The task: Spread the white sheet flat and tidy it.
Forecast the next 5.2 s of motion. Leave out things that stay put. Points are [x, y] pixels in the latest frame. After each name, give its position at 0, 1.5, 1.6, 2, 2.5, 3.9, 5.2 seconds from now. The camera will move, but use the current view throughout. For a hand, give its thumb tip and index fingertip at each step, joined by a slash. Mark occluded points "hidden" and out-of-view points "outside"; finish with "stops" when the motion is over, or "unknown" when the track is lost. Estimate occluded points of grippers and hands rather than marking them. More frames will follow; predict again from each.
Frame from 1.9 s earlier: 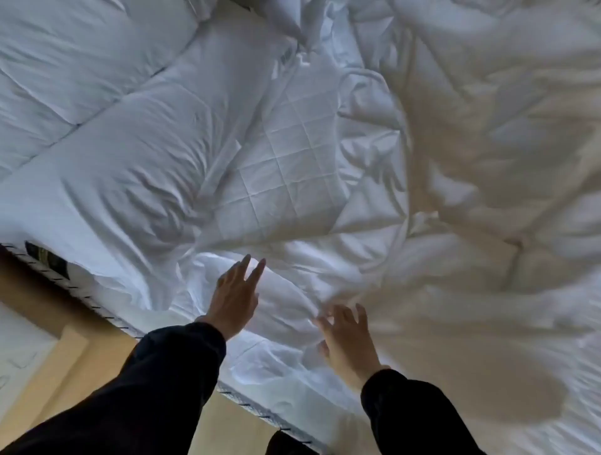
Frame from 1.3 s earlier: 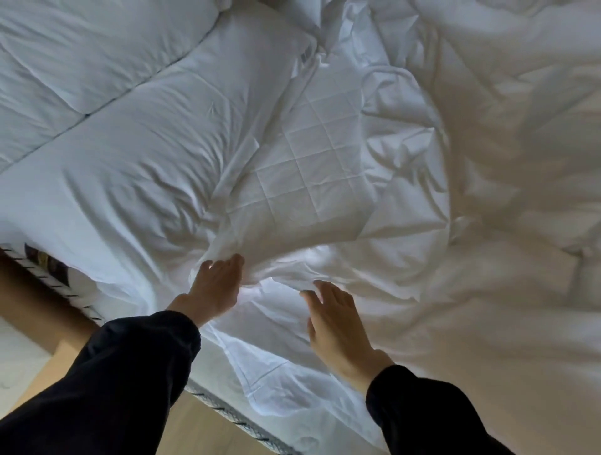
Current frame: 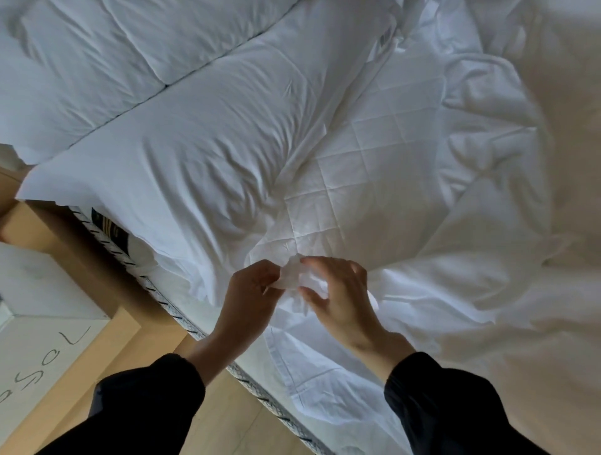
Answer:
white bed sheet: [507, 253] outside outside outside outside outside outside

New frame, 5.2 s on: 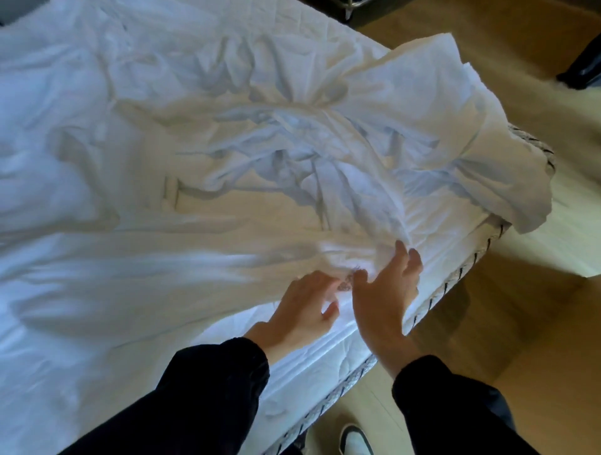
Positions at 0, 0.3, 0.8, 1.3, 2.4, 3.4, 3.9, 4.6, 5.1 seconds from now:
white bed sheet: [207, 197] [195, 205] [158, 239] [160, 257] [125, 310] [21, 430] [95, 319] [91, 203] [73, 181]
left hand: [335, 300]/[341, 285] [232, 352]/[225, 329] outside/[112, 449] outside/[105, 421] outside outside outside [70, 332]/[41, 302] [60, 261]/[47, 251]
right hand: [363, 271]/[395, 241] [265, 351]/[251, 316] [246, 364]/[231, 354] [257, 403]/[221, 374] outside outside outside [103, 310]/[95, 272] [115, 302]/[104, 299]

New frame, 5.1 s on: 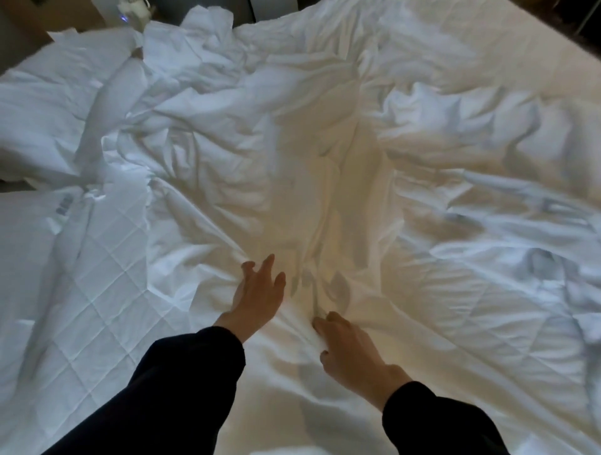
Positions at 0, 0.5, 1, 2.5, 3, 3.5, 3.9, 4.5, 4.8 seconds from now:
white bed sheet: [347, 216] [319, 194] [321, 184] [427, 225] [432, 225] [452, 242] [487, 237] [462, 224] [468, 213]
left hand: [283, 271]/[270, 251] [256, 242]/[253, 240] [292, 227]/[269, 195] [405, 233]/[417, 224] [398, 249]/[414, 249] [457, 316]/[456, 310] [487, 242]/[464, 241] [468, 262]/[458, 253] [485, 274]/[468, 264]
right hand: [327, 346]/[314, 334] [262, 282]/[277, 278] [351, 265]/[363, 253] [489, 346]/[500, 342] [418, 317]/[421, 324] [507, 371]/[505, 367] [542, 410]/[554, 409] [545, 360]/[569, 345] [495, 287]/[498, 288]

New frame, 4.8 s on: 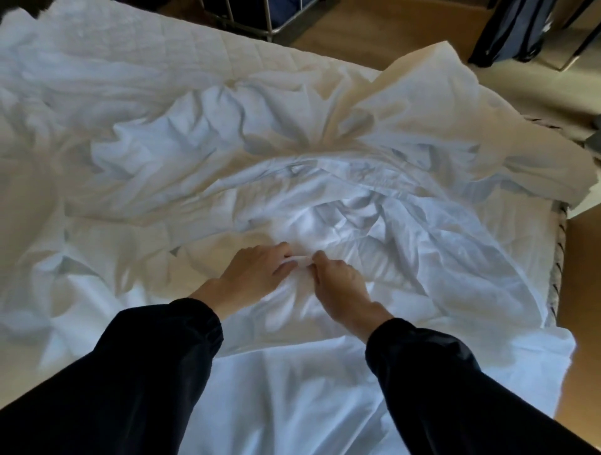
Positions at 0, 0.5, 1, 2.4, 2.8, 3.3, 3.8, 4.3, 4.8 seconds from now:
white bed sheet: [244, 225] [232, 222] [213, 200] [138, 223] [58, 273] [49, 288] [108, 250] [110, 251] [159, 195]
left hand: [298, 260]/[283, 261] [240, 247]/[224, 253] [204, 221]/[196, 213] [109, 249]/[121, 232] [45, 328]/[58, 306] [6, 364]/[8, 363] [63, 301]/[77, 286] [3, 252]/[6, 250] [119, 196]/[127, 194]
right hand: [313, 263]/[316, 259] [268, 265]/[275, 254] [256, 219]/[263, 202] [171, 254]/[161, 227] [57, 378]/[86, 352] [53, 338]/[86, 320] [140, 341]/[163, 318] [184, 262]/[198, 261] [228, 211]/[236, 216]

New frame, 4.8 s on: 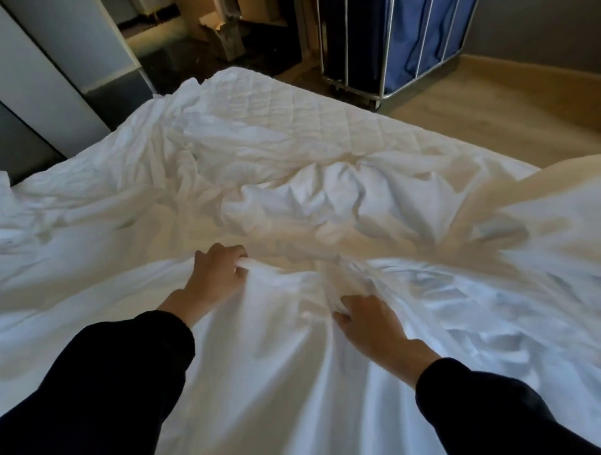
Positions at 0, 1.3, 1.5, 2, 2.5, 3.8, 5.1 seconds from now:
white bed sheet: [272, 272] [189, 348] [184, 349] [202, 352] [269, 400] outside [365, 441]
left hand: [237, 264]/[243, 262] [120, 386]/[134, 384] [126, 394]/[139, 388] [134, 401]/[160, 374] outside outside outside
right hand: [336, 306]/[343, 312] outside outside outside outside outside outside

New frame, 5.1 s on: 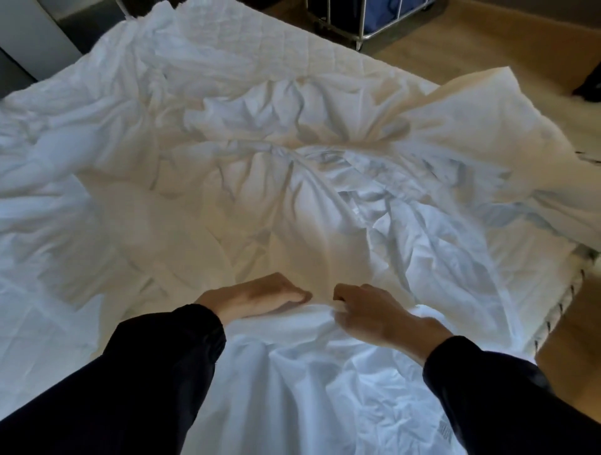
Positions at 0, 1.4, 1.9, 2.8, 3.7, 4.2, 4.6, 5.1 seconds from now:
white bed sheet: [254, 225] [241, 225] [245, 225] [231, 223] [219, 221] [208, 226] [203, 221] [219, 204]
left hand: [309, 300]/[292, 308] [301, 288]/[272, 289] [271, 326]/[269, 332] [268, 271]/[246, 269] [229, 293]/[216, 287] [235, 318]/[228, 290] [226, 288]/[236, 292] [228, 266]/[222, 252]
right hand: [334, 310]/[340, 309] [314, 292]/[318, 297] [312, 304]/[320, 310] [298, 268]/[307, 273] [315, 281]/[316, 286] [230, 288]/[245, 289] [253, 273]/[239, 274] [266, 247]/[244, 251]

